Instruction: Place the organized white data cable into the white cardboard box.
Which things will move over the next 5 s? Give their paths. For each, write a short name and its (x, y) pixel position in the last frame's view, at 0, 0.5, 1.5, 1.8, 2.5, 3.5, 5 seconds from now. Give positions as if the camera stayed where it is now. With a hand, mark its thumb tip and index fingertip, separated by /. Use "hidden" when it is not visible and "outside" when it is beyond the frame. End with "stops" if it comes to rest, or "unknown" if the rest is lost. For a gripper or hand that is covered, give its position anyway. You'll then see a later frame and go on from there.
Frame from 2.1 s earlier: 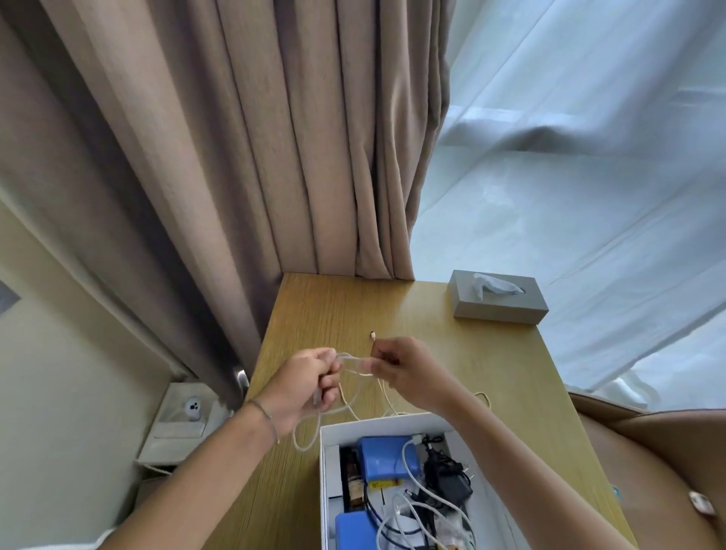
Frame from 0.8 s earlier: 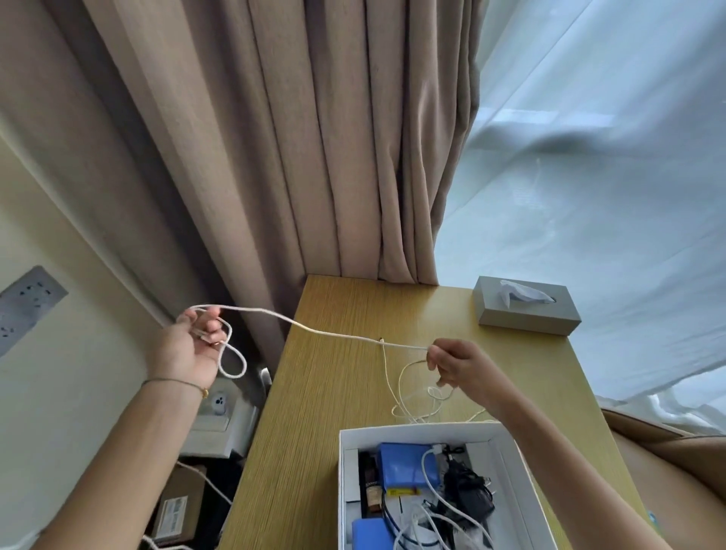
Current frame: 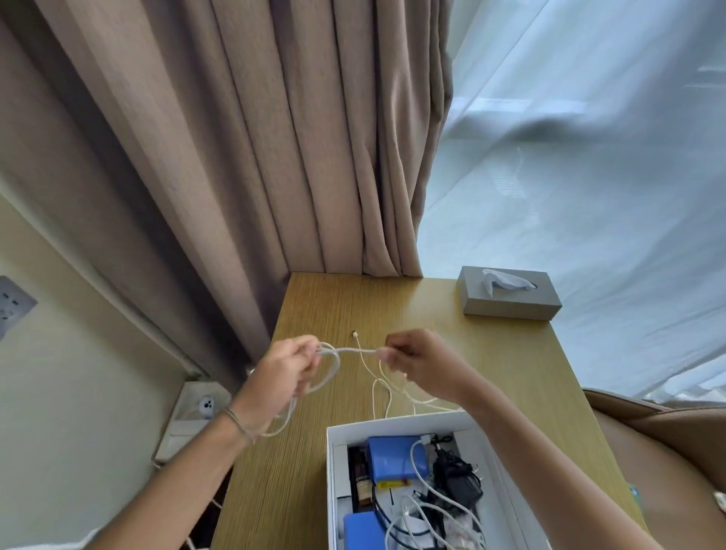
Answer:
long white data cable: (335, 357) (259, 354) (251, 346) (277, 355) (287, 367) (375, 440) (417, 530)
left hand: (312, 343)/(311, 367) (229, 305)/(240, 313) (241, 323)/(222, 324) (264, 310)/(281, 316) (266, 339)/(265, 357) (376, 395)/(383, 417) (358, 438)/(372, 444)
right hand: (375, 354)/(392, 373) (411, 342)/(409, 358) (440, 324)/(441, 341) (387, 356)/(388, 373) (421, 329)/(426, 348) (383, 412)/(392, 409) (424, 485)/(441, 500)

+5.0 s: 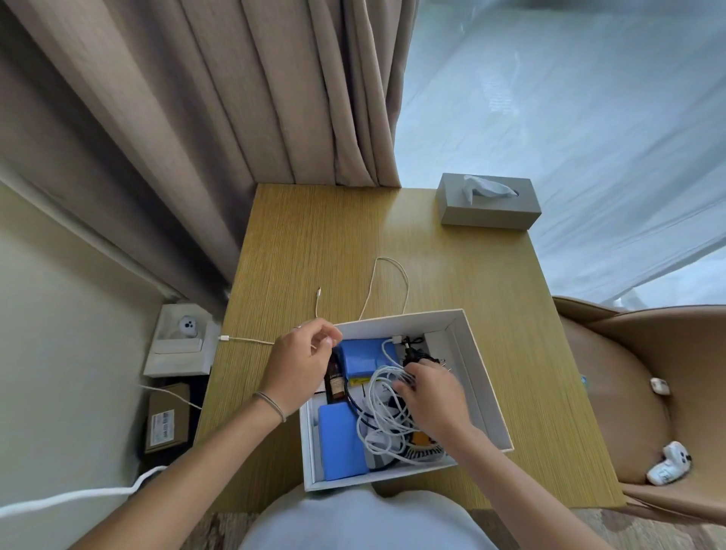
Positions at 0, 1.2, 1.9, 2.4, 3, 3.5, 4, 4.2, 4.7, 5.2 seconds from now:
long white data cable: (386, 414) (395, 400) stops
short white data cable: (378, 266) (347, 268) (333, 271) (307, 312) (269, 286) (285, 247) (333, 225) (350, 221) (384, 246) (405, 331)
left hand: (327, 337)/(341, 341) (221, 335)/(230, 330) (229, 324)/(216, 332) (223, 317)/(216, 314) (258, 269)/(262, 257) (276, 239)/(291, 238) (259, 266)/(272, 262) (293, 224)/(286, 198) (399, 297)/(406, 313) (371, 330)/(389, 327)
right hand: (393, 377)/(409, 389) (323, 284)/(323, 289) (296, 286)/(297, 290) (276, 272)/(278, 278) (266, 267)/(264, 270) (298, 257)/(303, 280) (390, 201)/(392, 227) (375, 208)/(380, 236) (406, 226)/(403, 253) (435, 318)/(430, 338)

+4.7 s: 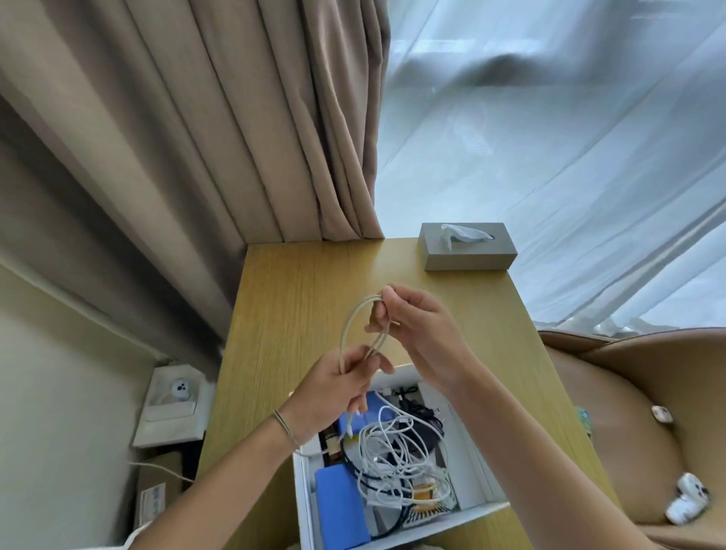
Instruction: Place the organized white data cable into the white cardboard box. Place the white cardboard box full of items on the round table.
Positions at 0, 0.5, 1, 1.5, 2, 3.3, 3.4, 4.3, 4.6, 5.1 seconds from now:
long white data cable: (392, 456) (392, 456) (392, 456) (392, 456) (392, 456) (391, 484) (390, 495) outside outside hidden
short white data cable: (361, 312) (392, 386) (387, 395) (392, 400) (374, 407) (376, 422) (381, 435) outside hidden hidden
white cardboard box: (391, 456) (391, 456) (391, 456) (391, 456) (390, 457) (389, 478) (390, 490) outside outside hidden
left hand: (381, 357)/(389, 372) (359, 388)/(377, 383) (365, 401)/(359, 377) (369, 408)/(372, 385) (304, 427)/(295, 441) (292, 452)/(274, 475) (293, 451)/(273, 472) outside outside unknown
right hand: (380, 292)/(379, 318) (421, 370)/(418, 391) (418, 382)/(415, 390) (425, 397)/(428, 373) (445, 399)/(456, 414) (485, 466)/(497, 505) (495, 494)/(507, 541) outside unknown

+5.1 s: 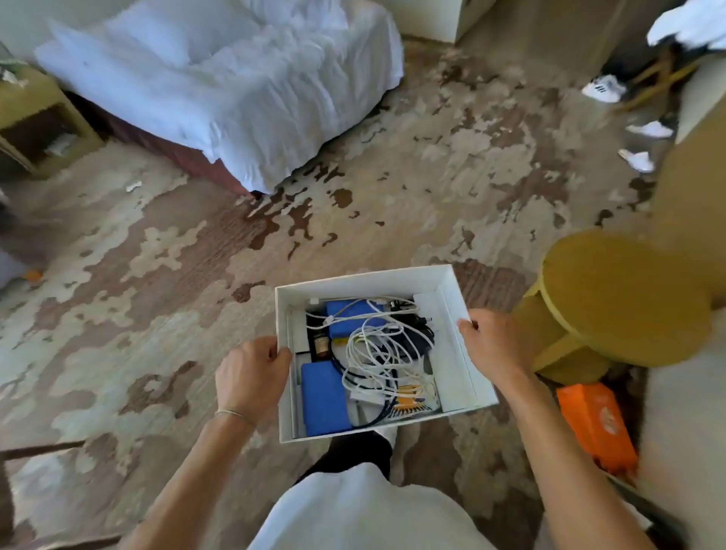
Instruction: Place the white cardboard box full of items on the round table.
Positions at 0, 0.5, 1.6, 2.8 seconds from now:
long white data cable: (380, 359) (501, 316) (637, 269) (639, 276)
short white data cable: (361, 311) (496, 269) (638, 237) (643, 253)
white cardboard box: (380, 352) (495, 319) (622, 280) (627, 285)
left hand: (277, 354)/(266, 372) (416, 278)/(409, 285) (572, 232)/(574, 232) (590, 245)/(584, 250)
right hand: (463, 318)/(476, 341) (595, 313)/(604, 334) (713, 289)/(725, 299) (700, 292)/(711, 298)

